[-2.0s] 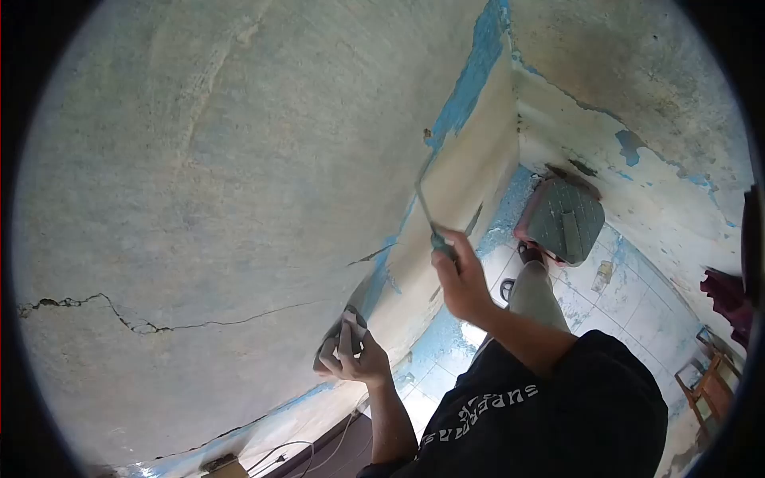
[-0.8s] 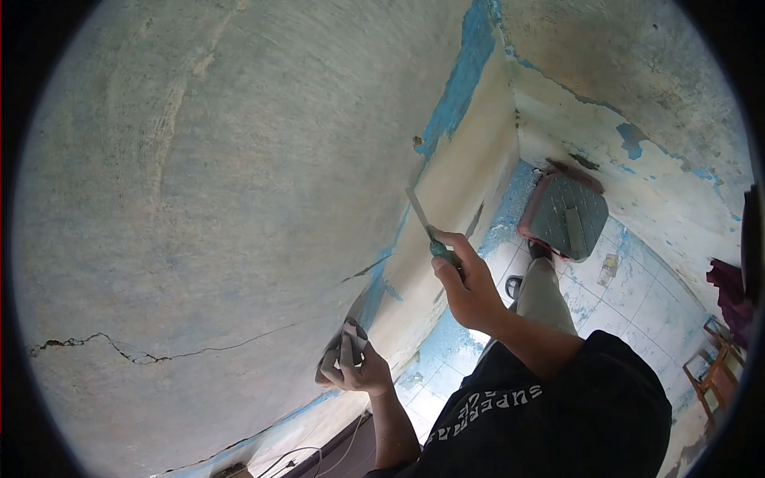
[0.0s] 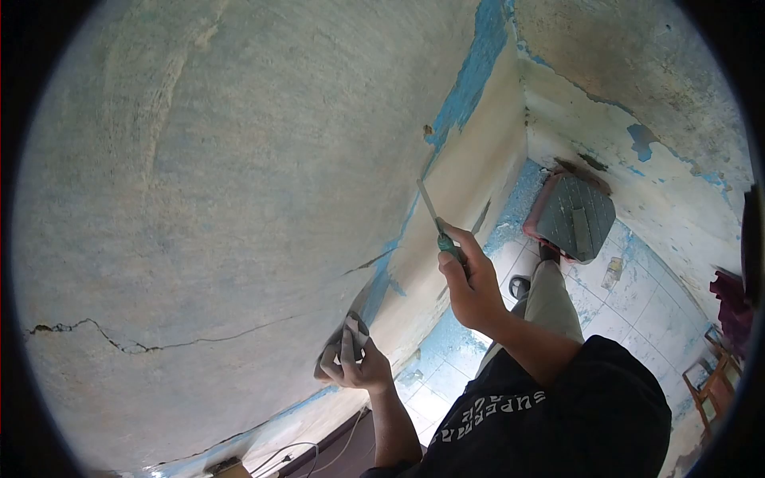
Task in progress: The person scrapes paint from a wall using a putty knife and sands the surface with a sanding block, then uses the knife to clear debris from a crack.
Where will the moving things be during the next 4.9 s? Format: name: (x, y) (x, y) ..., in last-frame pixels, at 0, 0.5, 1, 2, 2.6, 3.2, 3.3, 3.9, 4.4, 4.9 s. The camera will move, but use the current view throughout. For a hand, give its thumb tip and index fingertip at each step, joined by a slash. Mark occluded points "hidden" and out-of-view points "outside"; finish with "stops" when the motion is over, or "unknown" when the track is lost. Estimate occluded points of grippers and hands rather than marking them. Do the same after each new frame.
green-handled putty knife: (440, 231) (448, 201) (448, 209) (436, 238) (440, 229) (443, 242) (442, 244) (434, 254) (440, 239) (436, 240)
right hand: (444, 264)/(434, 233) (450, 233)/(446, 208) (453, 236)/(449, 204) (442, 265)/(434, 232) (448, 256)/(438, 223) (452, 264)/(441, 233) (448, 271)/(438, 242) (442, 281)/(432, 249) (448, 266)/(439, 236) (442, 265)/(432, 233)

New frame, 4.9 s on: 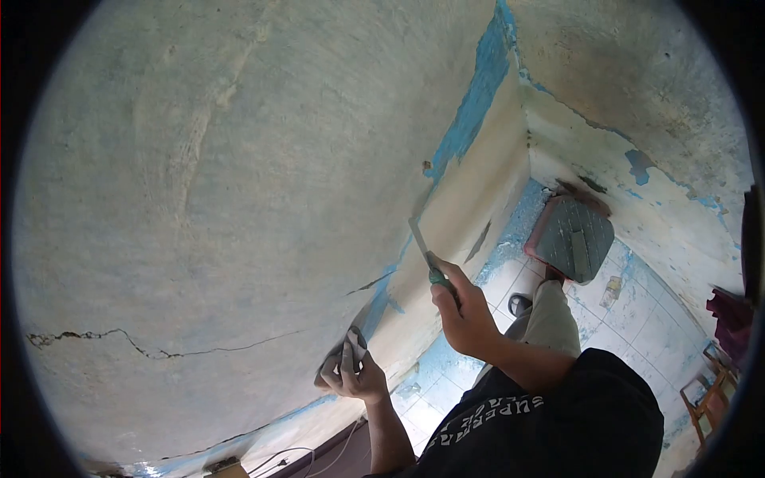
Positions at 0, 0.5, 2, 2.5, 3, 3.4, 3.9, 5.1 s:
green-handled putty knife: (432, 265) (438, 251) (443, 236) (534, 250) (561, 189) (553, 191) (514, 204) (520, 155)
gray sanding block: (343, 356) (342, 356) (343, 356) (421, 295) (405, 243) (401, 253) (390, 279) (245, 371)
left hand: (354, 336)/(350, 341) (355, 339)/(349, 343) (355, 339)/(350, 343) (444, 292)/(427, 282) (428, 260)/(426, 235) (428, 265)/(428, 236) (413, 284)/(401, 259) (265, 336)/(221, 365)
right hand: (436, 288)/(428, 259) (442, 277)/(437, 246) (445, 264)/(445, 235) (529, 265)/(521, 247) (567, 202)/(555, 189) (562, 206)/(551, 194) (526, 223)/(515, 206) (532, 181)/(515, 151)

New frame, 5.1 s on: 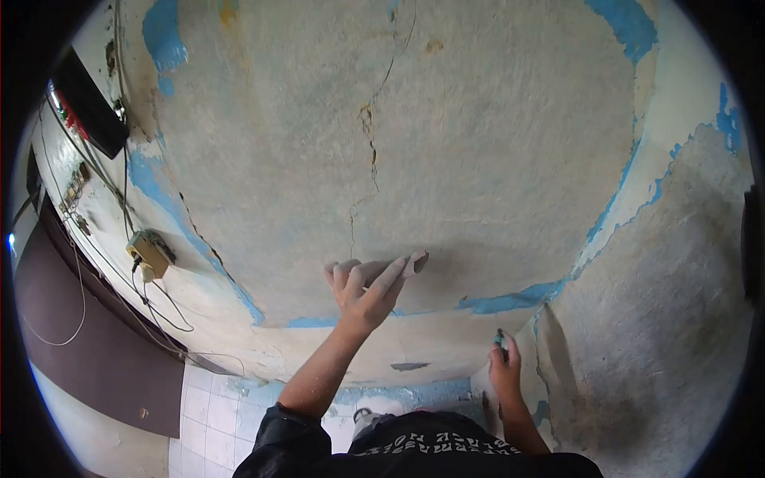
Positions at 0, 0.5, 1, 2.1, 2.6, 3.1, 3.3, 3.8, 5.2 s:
green-handled putty knife: (498, 335) (568, 220) (531, 25) outside outside outside hidden outside hidden
gray sanding block: (382, 269) (326, 46) outside outside outside outside outside stops
left hand: (399, 271)/(403, 262) (339, 61)/(346, 27) outside outside outside outside outside outside outside
right hand: (492, 346)/(498, 333) (564, 248)/(574, 221) (553, 56)/(546, 24) outside outside outside unknown

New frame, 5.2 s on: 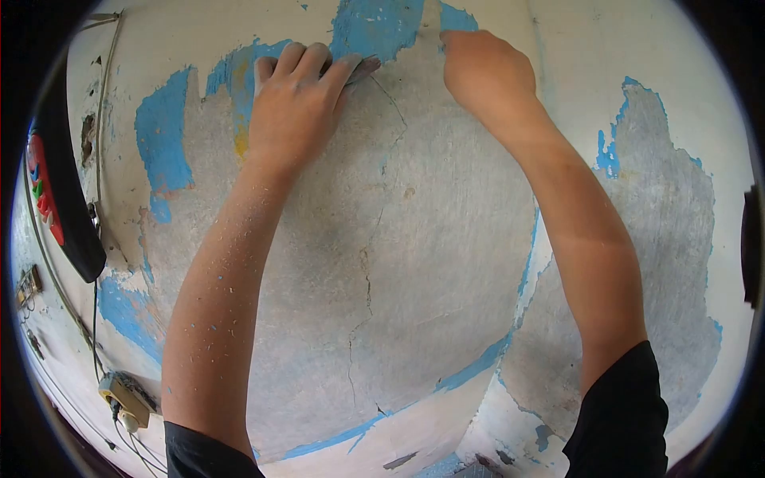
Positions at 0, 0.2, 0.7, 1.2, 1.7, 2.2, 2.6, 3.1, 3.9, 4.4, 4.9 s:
green-handled putty knife: (441, 43) (441, 58) (442, 48) (443, 67) (439, 45) (423, 29) (434, 54) (433, 54) (434, 26) (436, 45) (435, 23)
right hand: (467, 60)/(451, 45) (466, 75)/(452, 59) (464, 58)/(452, 47) (462, 79)/(455, 70) (463, 62)/(450, 45) (450, 48)/(446, 52) (458, 74)/(454, 74) (461, 75)/(455, 74) (458, 43)/(454, 44) (456, 53)/(450, 50) (463, 44)/(456, 42)

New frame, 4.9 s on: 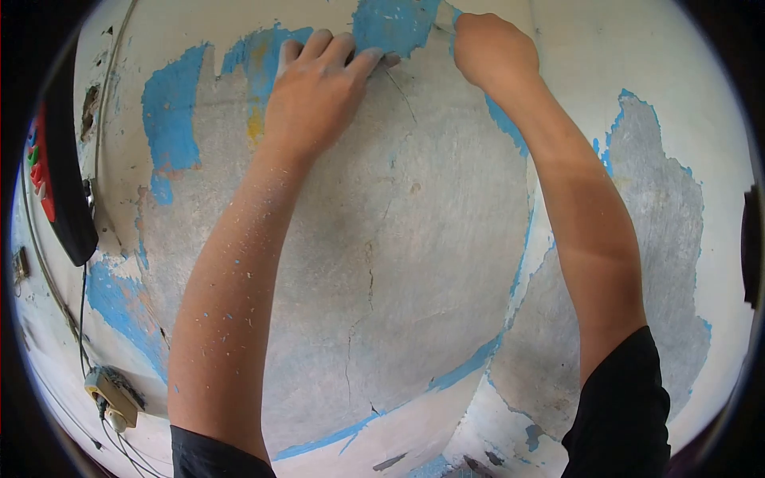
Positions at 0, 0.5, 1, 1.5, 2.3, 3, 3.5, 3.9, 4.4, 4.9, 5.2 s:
green-handled putty knife: (452, 26) (456, 43) (453, 28) (455, 19) (459, 3) (458, 12) (459, 20) (461, 10) stops
right hand: (478, 49)/(470, 47) (475, 48)/(471, 48) (479, 44)/(475, 44) (475, 34)/(473, 37) (479, 15)/(481, 18) (481, 20)/(484, 21) (482, 27)/(476, 27) (477, 21)/(478, 23) (469, 19)/(475, 20) stops

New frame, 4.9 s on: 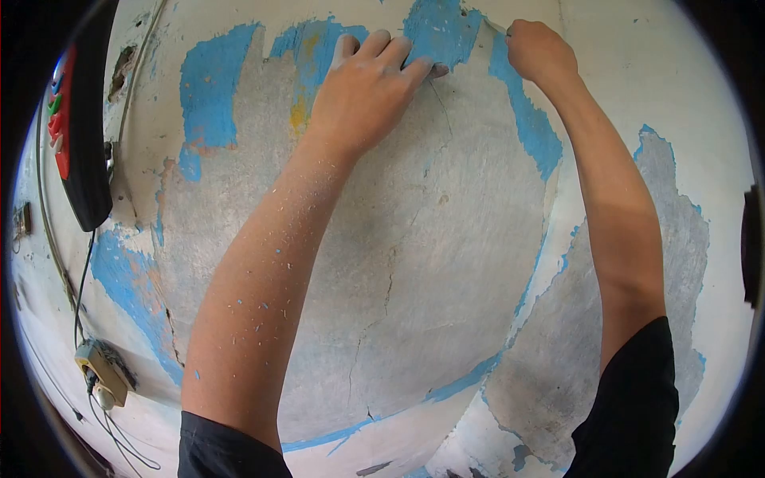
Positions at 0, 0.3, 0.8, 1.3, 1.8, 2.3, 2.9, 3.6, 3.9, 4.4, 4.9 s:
green-handled putty knife: (504, 33) (506, 32) (503, 37) (503, 30) (503, 34) (504, 31) (487, 66) (488, 80) (491, 83) (496, 62) (490, 78)
right hand: (514, 39)/(519, 39) (515, 41)/(521, 41) (515, 44)/(520, 45) (512, 39)/(517, 41) (524, 41)/(518, 39) (514, 42)/(520, 45) (510, 78)/(507, 79) (506, 102)/(505, 108) (509, 102)/(506, 106) (515, 86)/(510, 87) (507, 94)/(502, 95)

